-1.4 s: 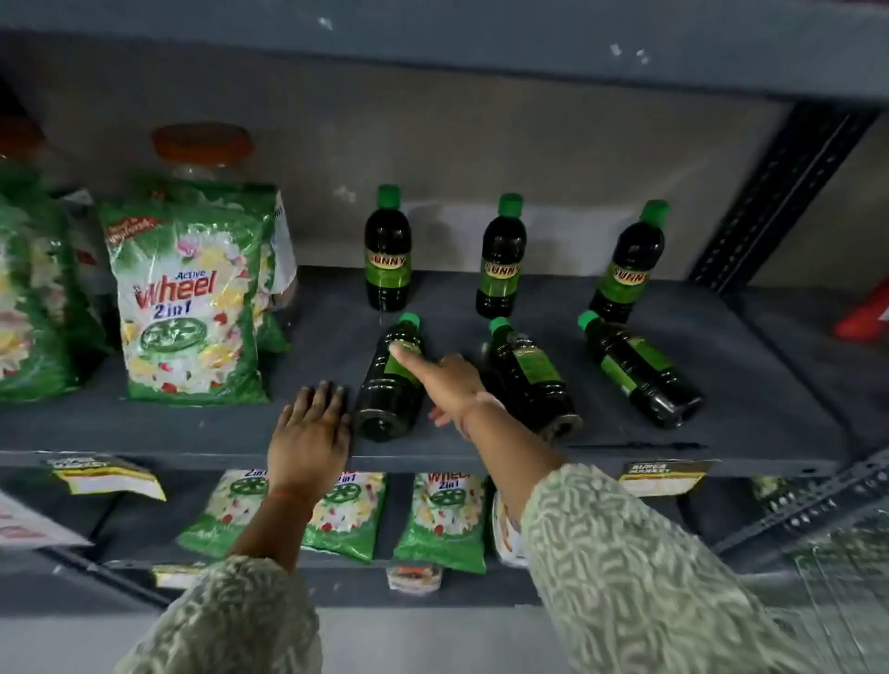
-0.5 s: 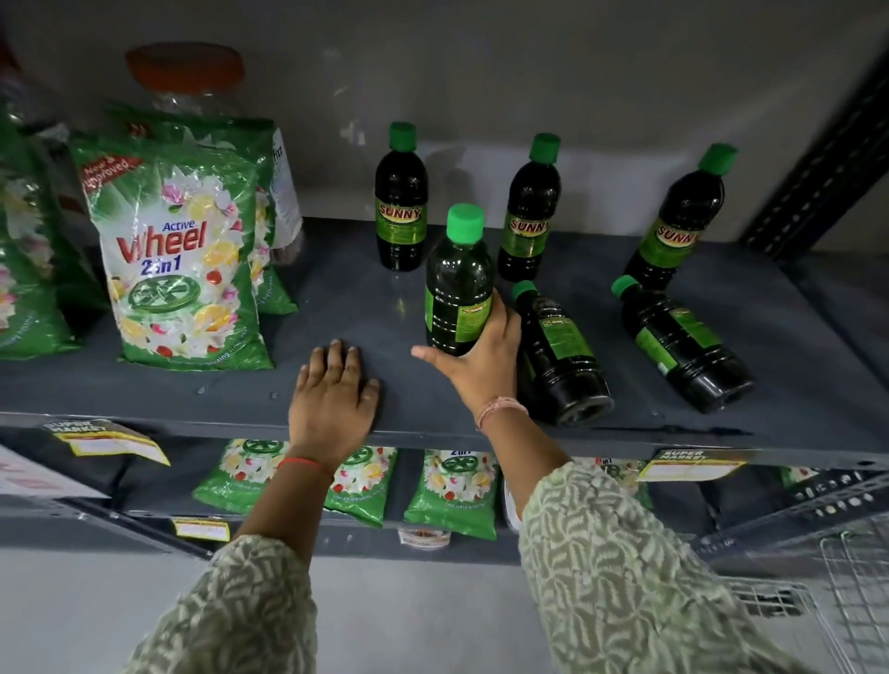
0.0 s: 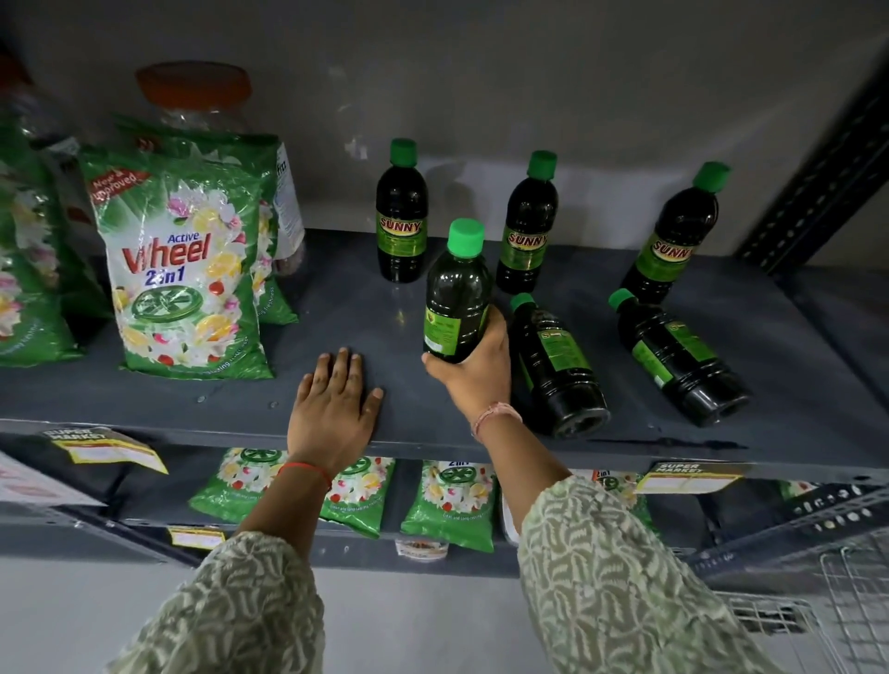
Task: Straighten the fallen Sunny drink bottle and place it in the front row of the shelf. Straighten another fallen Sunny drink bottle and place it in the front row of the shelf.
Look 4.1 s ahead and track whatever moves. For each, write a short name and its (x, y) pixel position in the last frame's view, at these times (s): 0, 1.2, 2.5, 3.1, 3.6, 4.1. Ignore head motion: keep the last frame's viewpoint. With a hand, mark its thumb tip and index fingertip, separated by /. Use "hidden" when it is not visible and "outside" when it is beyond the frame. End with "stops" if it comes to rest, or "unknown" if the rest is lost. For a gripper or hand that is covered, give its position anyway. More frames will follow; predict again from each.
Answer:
dark Sunny bottle with green cap: (457, 296) (460, 298) (467, 358) stops
dark Sunny bottle with green cap: (557, 367) (557, 367) (547, 356) (569, 310) (559, 308) (557, 310)
left hand: (377, 388)/(353, 350) (376, 388)/(354, 348) (399, 383)/(380, 346) stops
right hand: (424, 358)/(480, 306) (425, 367)/(480, 313) (506, 359)/(555, 350) (539, 351)/(598, 306) (559, 364)/(572, 325) (539, 369)/(577, 319)

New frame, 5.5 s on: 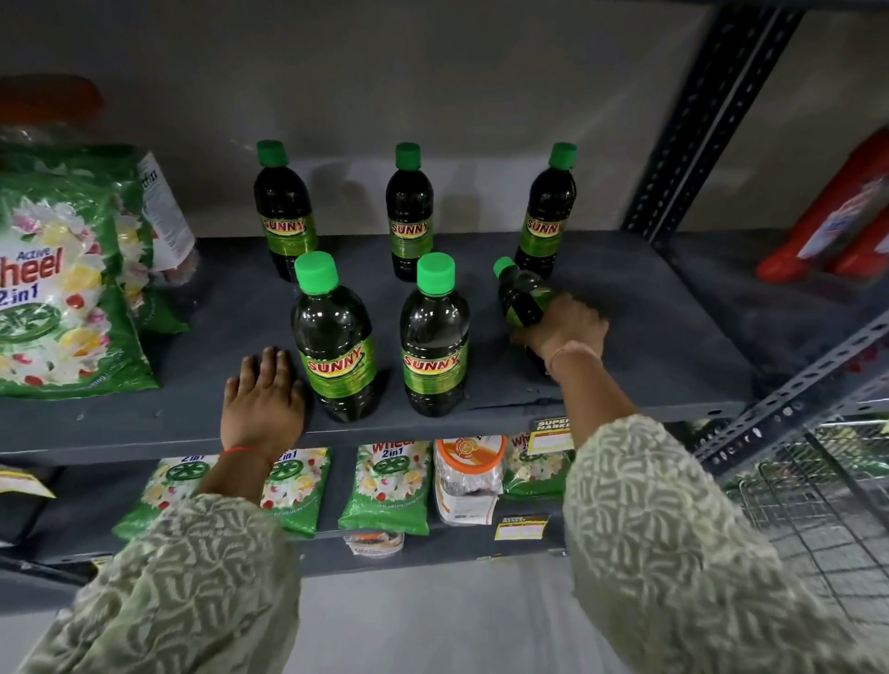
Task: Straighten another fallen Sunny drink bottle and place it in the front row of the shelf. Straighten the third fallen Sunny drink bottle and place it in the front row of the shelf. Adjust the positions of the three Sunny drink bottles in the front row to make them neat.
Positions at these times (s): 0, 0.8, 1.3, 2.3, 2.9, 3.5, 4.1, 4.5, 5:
dark Sunny bottle with green cap: (435, 342) (435, 342) (435, 342) (435, 342) (435, 342) (435, 342) (436, 342) (456, 342) (462, 342)
dark Sunny bottle with green cap: (535, 310) (539, 286) (523, 285) (531, 336) (529, 341) (529, 341) (566, 345) (614, 338) (621, 340)
left hand: (295, 379)/(279, 347) (294, 380)/(278, 346) (297, 379)/(280, 348) (297, 379)/(279, 347) (297, 376)/(277, 347) (421, 452)/(389, 426) (464, 407)/(420, 369) (483, 409)/(434, 365) (383, 412)/(319, 414)
right hand: (512, 330)/(552, 307) (495, 335)/(551, 306) (484, 348)/(537, 310) (498, 397)/(538, 362) (498, 407)/(535, 372) (502, 420)/(553, 355) (534, 408)/(571, 357) (580, 399)/(615, 357) (494, 450)/(531, 388)

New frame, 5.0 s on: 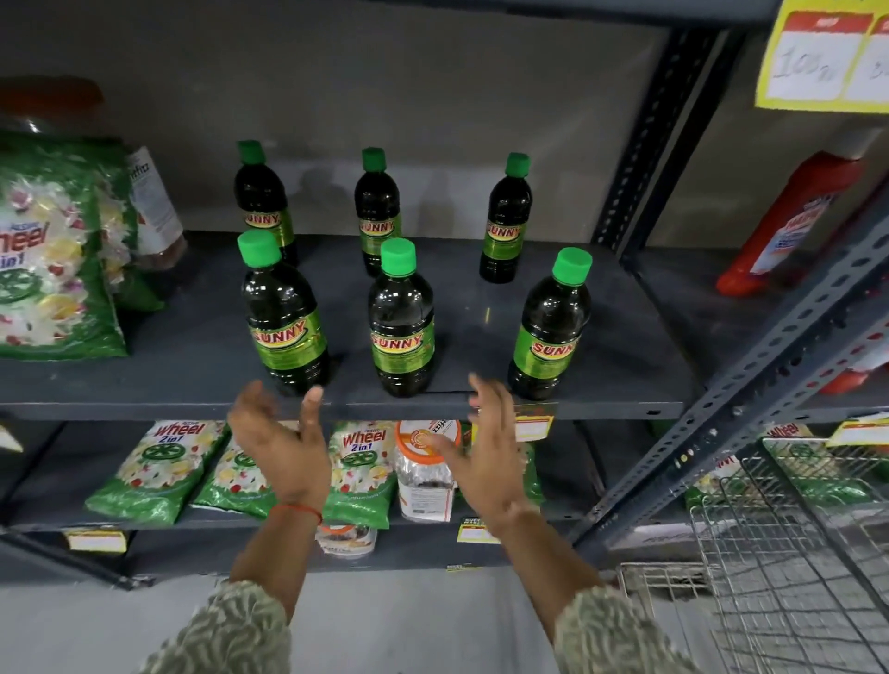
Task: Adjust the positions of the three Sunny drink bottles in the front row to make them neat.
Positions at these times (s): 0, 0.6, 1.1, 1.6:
dark Sunny bottle with green cap: (283, 320) (260, 321) (207, 317) (205, 318)
dark Sunny bottle with green cap: (401, 324) (402, 324) (388, 325) (382, 325)
left hand: (320, 381)/(266, 384) (301, 374)/(255, 347) (253, 372)/(208, 344) (251, 373)/(205, 347)
right hand: (422, 425)/(467, 373) (388, 391)/(418, 355) (373, 394)/(406, 359) (370, 391)/(406, 357)

